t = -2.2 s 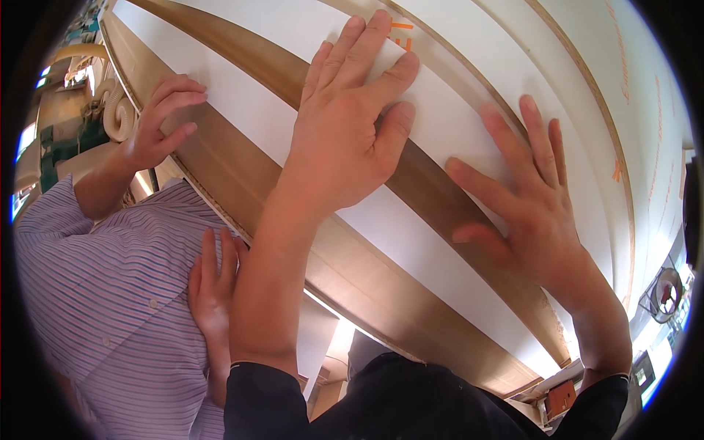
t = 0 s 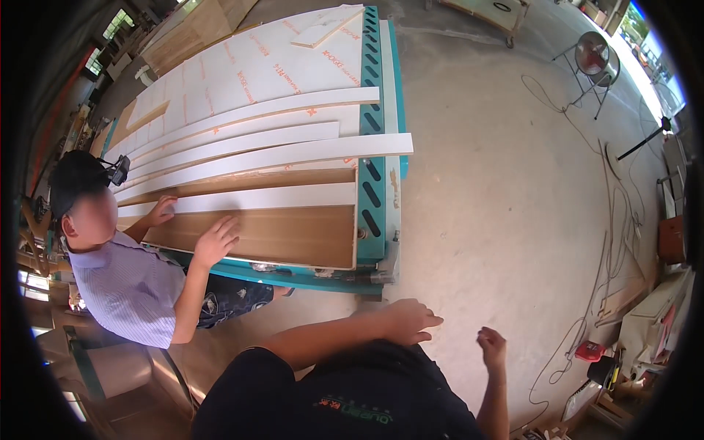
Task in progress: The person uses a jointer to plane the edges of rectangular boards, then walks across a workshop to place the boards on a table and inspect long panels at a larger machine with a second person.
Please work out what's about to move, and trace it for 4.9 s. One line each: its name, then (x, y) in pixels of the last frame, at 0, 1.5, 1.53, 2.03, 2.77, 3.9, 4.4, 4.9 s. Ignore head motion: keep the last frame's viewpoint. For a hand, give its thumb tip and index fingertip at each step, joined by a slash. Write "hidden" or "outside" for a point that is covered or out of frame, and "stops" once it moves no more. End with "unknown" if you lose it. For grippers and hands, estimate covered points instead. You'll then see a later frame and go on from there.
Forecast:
left hand: (429, 337)/(440, 319) (387, 152)/(380, 152) (376, 165)/(367, 167) (342, 181)/(330, 195) (356, 183)/(352, 197) (349, 165)/(345, 169) (407, 28)/(397, 27) (383, 34)/(371, 28)
right hand: (482, 336)/(485, 327) (504, 116)/(501, 117) (504, 119)/(501, 119) (420, 98)/(412, 101) (333, 180)/(312, 199) unknown

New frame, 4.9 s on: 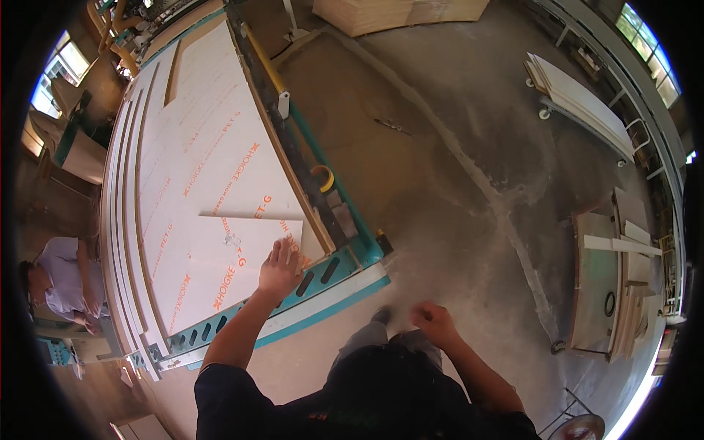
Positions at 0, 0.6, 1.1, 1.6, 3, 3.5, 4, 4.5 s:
short white rectangular board with label: (249, 241) (246, 220) (273, 82) (286, 8) outside outside outside outside
left hand: (297, 273)/(295, 252) (299, 199)/(295, 188) (271, 51)/(266, 57) outside outside outside outside outside
right hand: (408, 318)/(408, 313) (277, 183)/(277, 204) (329, 42)/(315, 45) outside outside outside outside outside

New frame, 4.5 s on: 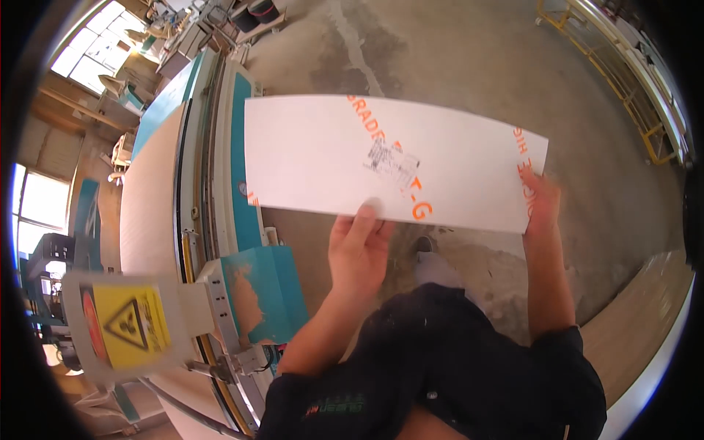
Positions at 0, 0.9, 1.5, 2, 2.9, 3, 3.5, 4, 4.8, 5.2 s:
short white rectangular board with label: (400, 161) outside outside outside outside outside outside outside outside outside
left hand: (354, 202)/(362, 190) (346, 4)/(350, 2) outside outside outside outside outside outside outside outside
right hand: (524, 163)/(512, 154) (423, 2)/(424, 3) outside outside outside outside outside outside outside outside

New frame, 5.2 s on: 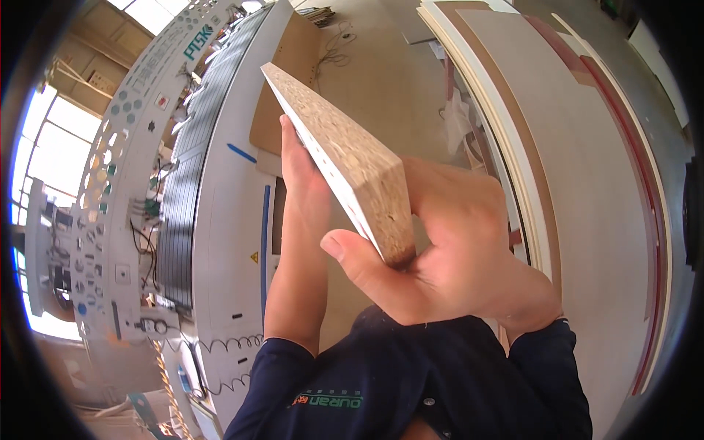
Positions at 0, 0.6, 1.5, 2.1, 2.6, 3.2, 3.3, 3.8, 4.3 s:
short white rectangular board with label: (330, 148) outside outside outside outside outside outside outside outside
left hand: (278, 137)/(312, 113) outside outside outside outside outside outside outside outside
right hand: (343, 243)/(347, 189) outside outside outside outside outside outside outside outside

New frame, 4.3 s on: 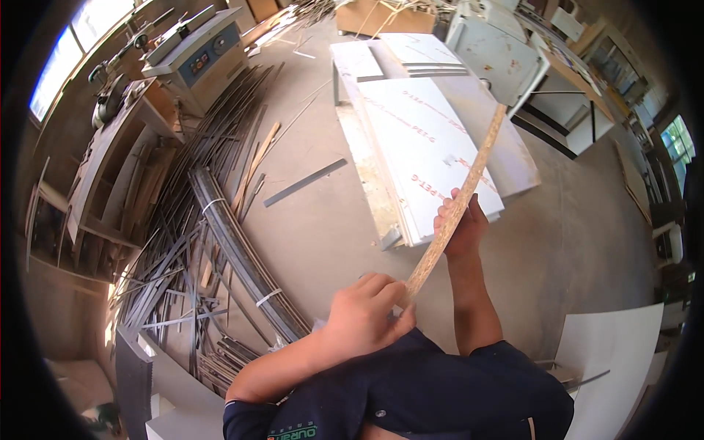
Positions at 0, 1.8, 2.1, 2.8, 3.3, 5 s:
short white rectangular board with label: (459, 206) outside outside outside outside (212, 22)
left hand: (408, 308)/(400, 300) (276, 29)/(279, 23) (277, 16)/(281, 11) outside outside (209, 24)/(201, 28)
right hand: (478, 189)/(455, 183) outside outside outside outside (225, 12)/(225, 17)

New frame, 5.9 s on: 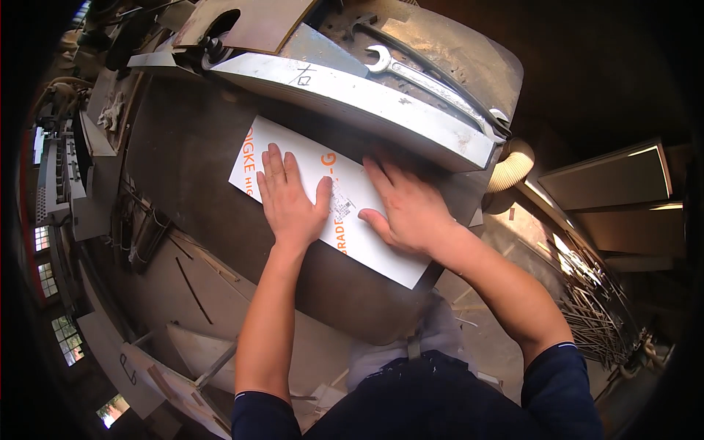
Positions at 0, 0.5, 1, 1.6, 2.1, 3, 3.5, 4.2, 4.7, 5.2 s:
short white rectangular board with label: (328, 201) (344, 173) (323, 160) (319, 162) (313, 158) (294, 148) (285, 141) (261, 132) (243, 127) (232, 121)
left hand: (325, 181)/(286, 155) (339, 149)/(297, 127) (322, 133)/(277, 117) (313, 132)/(274, 116) (306, 128)/(268, 114) (290, 117)/(253, 108) (281, 111)/(245, 103) (257, 106)/(226, 99) (238, 100)/(212, 94) (225, 95)/(203, 90)
right hand: (374, 220)/(379, 172) (407, 232)/(399, 193) (368, 214)/(364, 160) (363, 214)/(360, 159) (353, 212)/(352, 155) (333, 207)/(330, 144) (322, 197)/(316, 139) (290, 182)/(283, 127) (267, 170)/(260, 120) (252, 163)/(247, 114)

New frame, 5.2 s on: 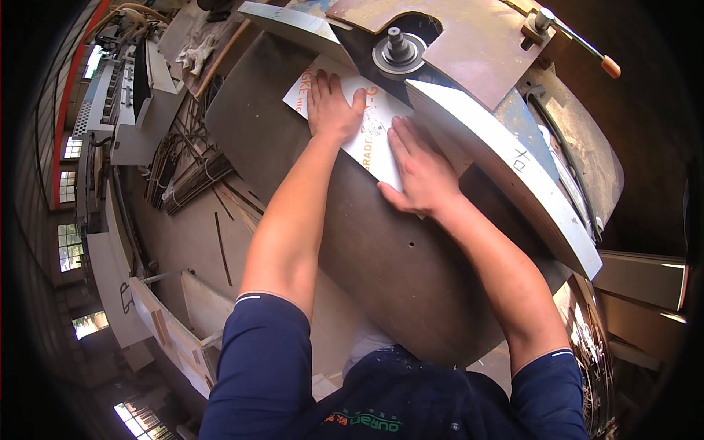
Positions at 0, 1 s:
short white rectangular board with label: (368, 125) (342, 107)
left hand: (362, 91)/(332, 73) (334, 71)/(307, 58)
right hand: (387, 183)/(396, 129) (353, 154)/(362, 105)

